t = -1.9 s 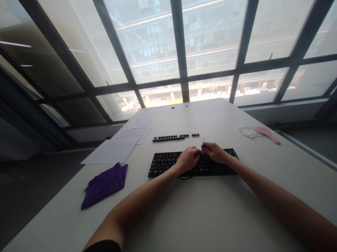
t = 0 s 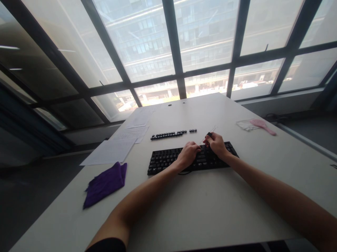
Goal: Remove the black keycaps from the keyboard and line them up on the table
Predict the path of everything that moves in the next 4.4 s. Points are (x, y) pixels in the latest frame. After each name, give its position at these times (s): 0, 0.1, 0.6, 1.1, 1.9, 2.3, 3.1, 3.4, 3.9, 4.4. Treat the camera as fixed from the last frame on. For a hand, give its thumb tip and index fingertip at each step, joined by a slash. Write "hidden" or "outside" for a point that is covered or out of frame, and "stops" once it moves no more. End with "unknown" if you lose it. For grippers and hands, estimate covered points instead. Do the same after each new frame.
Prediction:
wire keycap puller with dark handle: (209, 135) (209, 135) (207, 138) (210, 139) (212, 139) (214, 137) stops
black keycap: hidden hidden hidden hidden hidden (198, 147) (187, 138) (187, 134) (185, 133) (185, 133)
left hand: (200, 150)/(202, 150) (200, 149)/(202, 150) (200, 150)/(201, 150) (200, 150)/(201, 150) (199, 149)/(201, 150) (198, 148)/(200, 148) (186, 139)/(187, 139) (187, 135)/(187, 135) stops
right hand: (205, 134)/(206, 140) (205, 135)/(206, 140) (204, 139)/(207, 145) (206, 143)/(206, 142) (205, 142)/(206, 142) (207, 136)/(210, 136) stops

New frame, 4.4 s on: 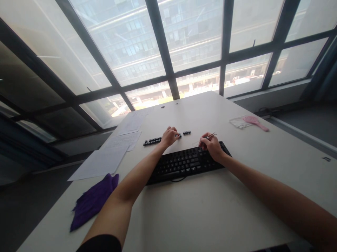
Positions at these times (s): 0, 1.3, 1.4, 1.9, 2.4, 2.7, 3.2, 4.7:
wire keycap puller with dark handle: (208, 138) (197, 144) (196, 145) (205, 135) stops
black keycap: hidden hidden hidden (200, 148) (198, 148) (198, 147) (185, 142) (185, 134)
left hand: (179, 137)/(180, 137) (195, 150)/(198, 151) (196, 151)/(198, 151) (202, 152)/(201, 151) (200, 150)/(199, 146) (198, 150)/(201, 146) (187, 143)/(187, 140) (185, 135)/(185, 134)
right hand: (200, 138)/(202, 139) (197, 146)/(199, 149) (197, 148)/(199, 150) (201, 140)/(202, 143) (199, 141)/(200, 144) (198, 141)/(199, 141) (200, 137)/(201, 141) (200, 137)/(201, 141)

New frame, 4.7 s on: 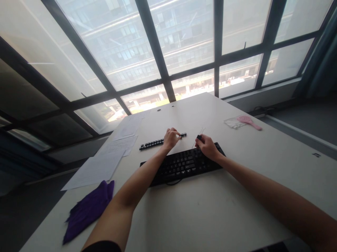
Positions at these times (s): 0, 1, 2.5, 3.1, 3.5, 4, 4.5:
wire keycap puller with dark handle: (199, 138) (197, 144) (206, 137) (205, 138) (205, 139) (207, 137) (202, 143)
left hand: (181, 137)/(181, 137) (194, 152)/(197, 152) (188, 143)/(188, 140) (185, 138)/(185, 137) (184, 137)/(184, 136) (192, 140)/(194, 139) (198, 150)/(202, 150)
right hand: (195, 139)/(197, 143) (196, 147)/(199, 150) (202, 139)/(203, 142) (201, 140)/(202, 144) (201, 140)/(202, 144) (204, 139)/(205, 143) (201, 146)/(204, 148)

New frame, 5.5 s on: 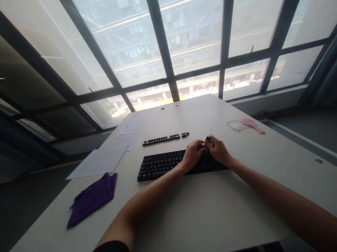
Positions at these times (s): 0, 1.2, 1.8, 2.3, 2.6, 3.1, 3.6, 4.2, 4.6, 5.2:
wire keycap puller with dark handle: (209, 139) (210, 138) (210, 138) (210, 139) (210, 139) (216, 134) (212, 138) (210, 145) (214, 142) (216, 140)
black keycap: (204, 146) (190, 139) (189, 135) stops
left hand: (205, 149)/(206, 144) (190, 139)/(191, 139) (189, 136)/(189, 135) (191, 136)/(190, 132) (190, 136)/(189, 131) (195, 134)/(195, 130) (203, 146)/(210, 144) (207, 149)/(210, 149) (213, 151)/(213, 149) (212, 149)/(213, 145)
right hand: (206, 142)/(206, 143) (207, 140)/(208, 144) (207, 140)/(207, 144) (207, 140)/(207, 144) (206, 140)/(207, 145) (211, 136)/(212, 140) (210, 141)/(211, 144) (210, 148)/(210, 150) (211, 146)/(213, 148) (212, 142)/(214, 146)

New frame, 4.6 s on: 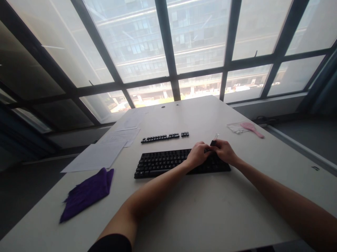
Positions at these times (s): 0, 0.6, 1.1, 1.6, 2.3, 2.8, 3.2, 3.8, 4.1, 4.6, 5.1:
wire keycap puller with dark handle: (214, 143) (215, 141) (217, 139) (221, 138) (220, 138) (221, 138) (223, 136) (215, 140) (212, 144) (217, 142) (219, 141)
black keycap: (209, 149) (209, 146) (211, 147) (197, 138) (190, 136) stops
left hand: (212, 152)/(212, 150) (211, 150)/(212, 146) (210, 152)/(215, 150) (199, 139)/(200, 137) (192, 136)/(193, 134) (191, 135)/(192, 134) (191, 135)/(192, 131) (206, 145)/(212, 144) (207, 148)/(212, 147) (214, 151)/(216, 149) (212, 149)/(216, 145)
right hand: (210, 147)/(212, 149) (212, 144)/(213, 147) (214, 141)/(214, 146) (216, 139)/(215, 145) (216, 139)/(214, 145) (216, 138)/(215, 145) (218, 136)/(217, 143) (213, 143)/(213, 146) (212, 146)/(211, 150) (215, 144)/(214, 148) (216, 142)/(216, 146)

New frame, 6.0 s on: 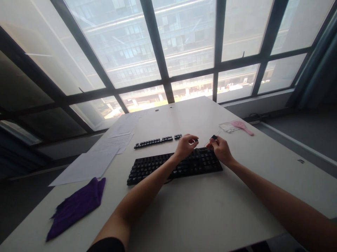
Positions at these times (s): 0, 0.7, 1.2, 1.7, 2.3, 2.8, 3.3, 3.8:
black keycap: (196, 141) (189, 133) (186, 136) stops
left hand: (197, 143)/(198, 140) (189, 135)/(190, 133) (186, 138)/(187, 132) stops

